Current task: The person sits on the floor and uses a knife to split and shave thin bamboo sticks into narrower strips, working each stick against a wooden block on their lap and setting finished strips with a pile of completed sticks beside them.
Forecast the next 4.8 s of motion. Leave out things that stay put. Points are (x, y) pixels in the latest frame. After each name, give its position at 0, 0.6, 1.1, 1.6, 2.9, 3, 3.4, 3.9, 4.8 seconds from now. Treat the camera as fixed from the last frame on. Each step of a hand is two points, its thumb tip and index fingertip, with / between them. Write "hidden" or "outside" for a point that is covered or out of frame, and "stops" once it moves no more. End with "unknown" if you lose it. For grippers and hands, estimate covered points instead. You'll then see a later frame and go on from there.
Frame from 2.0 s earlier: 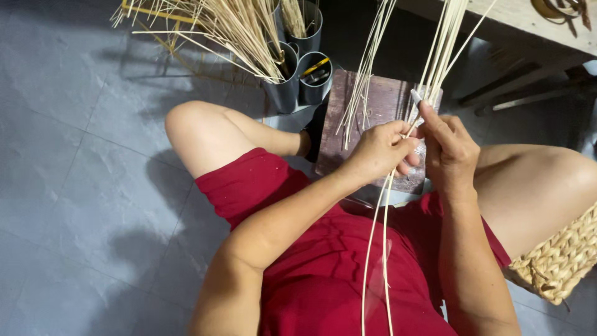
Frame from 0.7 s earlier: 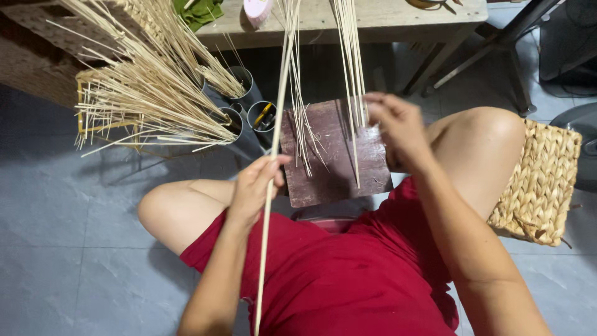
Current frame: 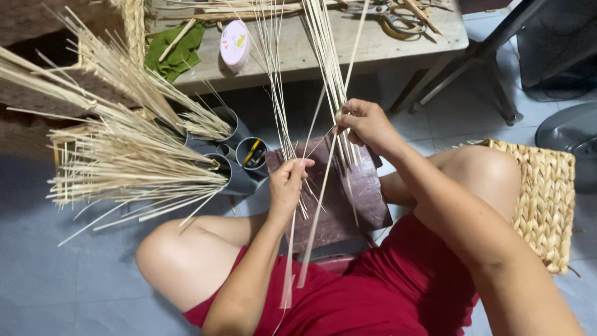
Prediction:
black-handled knife: (355, 131) (360, 90) (325, 148) hidden hidden hidden (418, 123) (502, 112) (403, 126)
thin bamboo strip: (302, 168) (279, 170) (295, 165) (236, 153) (203, 115) (175, 120) (164, 154) (183, 107) (372, 154)
split bamboo strip: (337, 131) (338, 104) hidden hidden hidden hidden hidden hidden hidden
left hand: (304, 157)/(314, 158) (277, 164)/(289, 163) (292, 164)/(303, 162) (238, 154)/(246, 147) (184, 108)/(191, 97) (158, 113)/(165, 103) (22, 175)/(17, 160) (54, 172)/(44, 164) (342, 223)/(346, 214)
right hand: (334, 116)/(337, 116) (344, 88)/(347, 73) (304, 153)/(307, 151) (435, 77)/(433, 63) (317, 193)/(319, 199) (326, 211)/(331, 207) (412, 135)/(407, 132) (526, 69)/(509, 82) (389, 110)/(374, 118)

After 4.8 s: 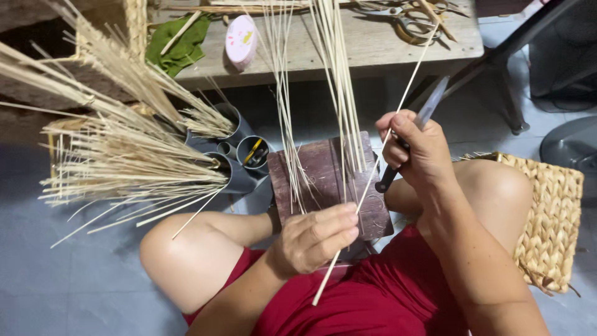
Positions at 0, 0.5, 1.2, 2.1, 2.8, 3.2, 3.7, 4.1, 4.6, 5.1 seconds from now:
black-handled knife: (410, 135) (389, 139) (459, 78) (389, 135) (379, 141) (414, 116) (407, 122) (381, 170) (437, 158) (356, 227)
thin bamboo strip: (378, 163) (344, 171) (252, 166) hidden hidden hidden hidden hidden hidden hidden
thin bamboo stick: hidden hidden (338, 115) (338, 115) (337, 119) (374, 141) (326, 177) (300, 249) (293, 250) (285, 276)
left hand: (345, 235)/(350, 225) (332, 205)/(346, 209) (257, 200)/(271, 191) (343, 177)/(336, 166) (343, 180)/(344, 177) (285, 237)/(294, 229) (202, 288)/(206, 280) (268, 261)/(263, 229) (307, 225)/(318, 215) (300, 251)/(309, 236)
right hand: (398, 118)/(381, 124) (364, 130)/(359, 135) (450, 55)/(437, 52) (371, 131)/(363, 122) (356, 132)/(349, 127) (395, 100)/(387, 105) (393, 101)/(384, 107) (355, 163)/(348, 167) (444, 130)/(435, 138) (365, 220)/(339, 186)

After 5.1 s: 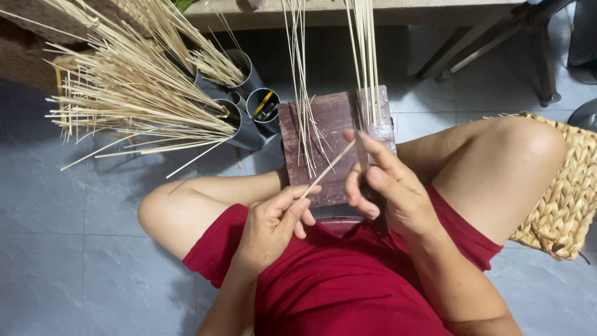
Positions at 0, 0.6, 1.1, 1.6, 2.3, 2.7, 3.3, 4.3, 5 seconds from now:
black-handled knife: (367, 177) (362, 213) (357, 213) (357, 216) (355, 216) (358, 218) (356, 219) stops
thin bamboo stick: (294, 203) (291, 202) (296, 203) (296, 202) (297, 202) (298, 203) (301, 204) (309, 194) (313, 195)
left hand: (306, 201)/(317, 188) (330, 182)/(326, 166) (332, 181)/(328, 168) (330, 180)/(327, 169) (329, 178)/(327, 167) (329, 181)/(325, 167) (330, 180)/(325, 161) (324, 177)/(323, 164) (328, 175)/(329, 163)
right hand: (377, 170)/(352, 137) (366, 193)/(344, 160) (365, 194)/(344, 162) (365, 195)/(342, 164) (361, 194)/(340, 164) (364, 196)/(339, 164) (361, 196)/(338, 164) (358, 203)/(337, 167) (359, 195)/(342, 165)

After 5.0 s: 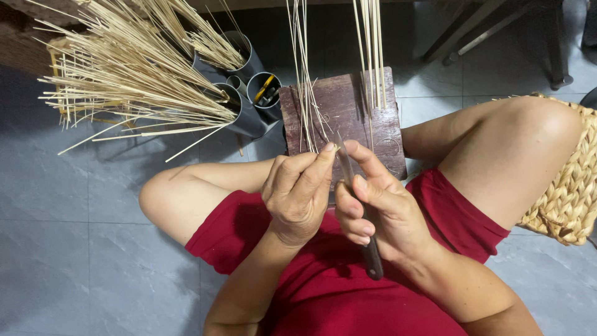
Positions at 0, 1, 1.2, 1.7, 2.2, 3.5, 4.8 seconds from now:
black-handled knife: (356, 205) (369, 187) (348, 195) (346, 192) (326, 197) (346, 178) (343, 193)
thin bamboo stick: (315, 173) (313, 170) (309, 173) (300, 175) (330, 114) (331, 89) (324, 82)
left hand: (331, 159)/(331, 146) (323, 165)/(327, 157) (326, 158)/(327, 151) (360, 109)/(348, 106) (354, 10)/(331, 4) (332, 119)/(329, 117) (322, 97)/(324, 101)
right hand: (362, 179)/(345, 149) (369, 166)/(353, 138) (348, 170)/(332, 147) (342, 161)/(328, 150) (311, 177)/(300, 168) (334, 154)/(325, 145) (329, 172)/(320, 165)

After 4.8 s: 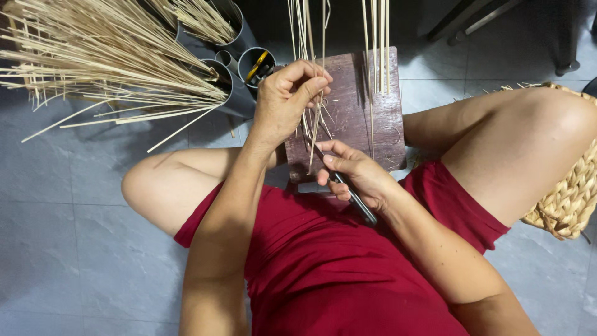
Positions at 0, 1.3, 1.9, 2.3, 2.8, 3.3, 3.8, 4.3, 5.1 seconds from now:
black-handled knife: (340, 181) (350, 164) (339, 180) (337, 171) (342, 146) (351, 113) (361, 79) (378, 102) (369, 135)
thin bamboo stick: (323, 61) (296, 46) (301, 70) (290, 51) (320, 35) (317, 30) (317, 30) (317, 30) hidden
flat bamboo stick: hidden hidden hidden hidden hidden (370, 42) (366, 44) (361, 68) (201, 220)
left hand: (320, 78)/(323, 83) (308, 51)/(305, 40) (305, 59)/(307, 54) outside (306, 87)/(300, 65) (309, 99)/(286, 74) (315, 105)/(296, 79) (308, 104)/(296, 79) (388, 221)/(406, 212)
right hand: (326, 159)/(316, 150) (342, 135)/(333, 131) (315, 158)/(316, 160) (315, 149)/(315, 149) (327, 114)/(325, 112) (363, 68)/(365, 54) (350, 64)/(368, 42) (359, 53)/(355, 65) (311, 193)/(296, 190)

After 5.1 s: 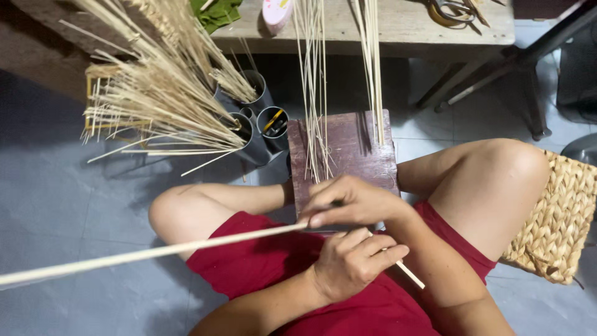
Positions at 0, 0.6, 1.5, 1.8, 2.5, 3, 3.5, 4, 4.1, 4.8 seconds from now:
black-handled knife: (367, 178) (357, 207) (348, 238) (348, 239) (347, 240) (353, 234) (355, 226) (339, 227) (341, 225) (302, 256)
flat bamboo stick: (215, 243) (253, 261) (260, 263) (261, 264) (256, 265) (264, 255) (283, 234) (298, 204) (296, 207) (316, 155)
left hand: (387, 256)/(403, 247) (312, 220)/(320, 200) (317, 210)/(316, 195) (319, 210)/(317, 195) (321, 208)/(319, 197) (314, 209)/(316, 197) (311, 208)/(311, 198) (303, 198)/(303, 183) (301, 192)/(291, 169) (365, 64)/(357, 70)
right hand: (315, 224)/(302, 222) (358, 202)/(330, 167) (353, 222)/(329, 188) (354, 223)/(331, 188) (352, 221)/(333, 191) (353, 213)/(334, 182) (358, 200)/(341, 174) (336, 201)/(320, 185) (337, 199)/(323, 183) (282, 233)/(273, 227)

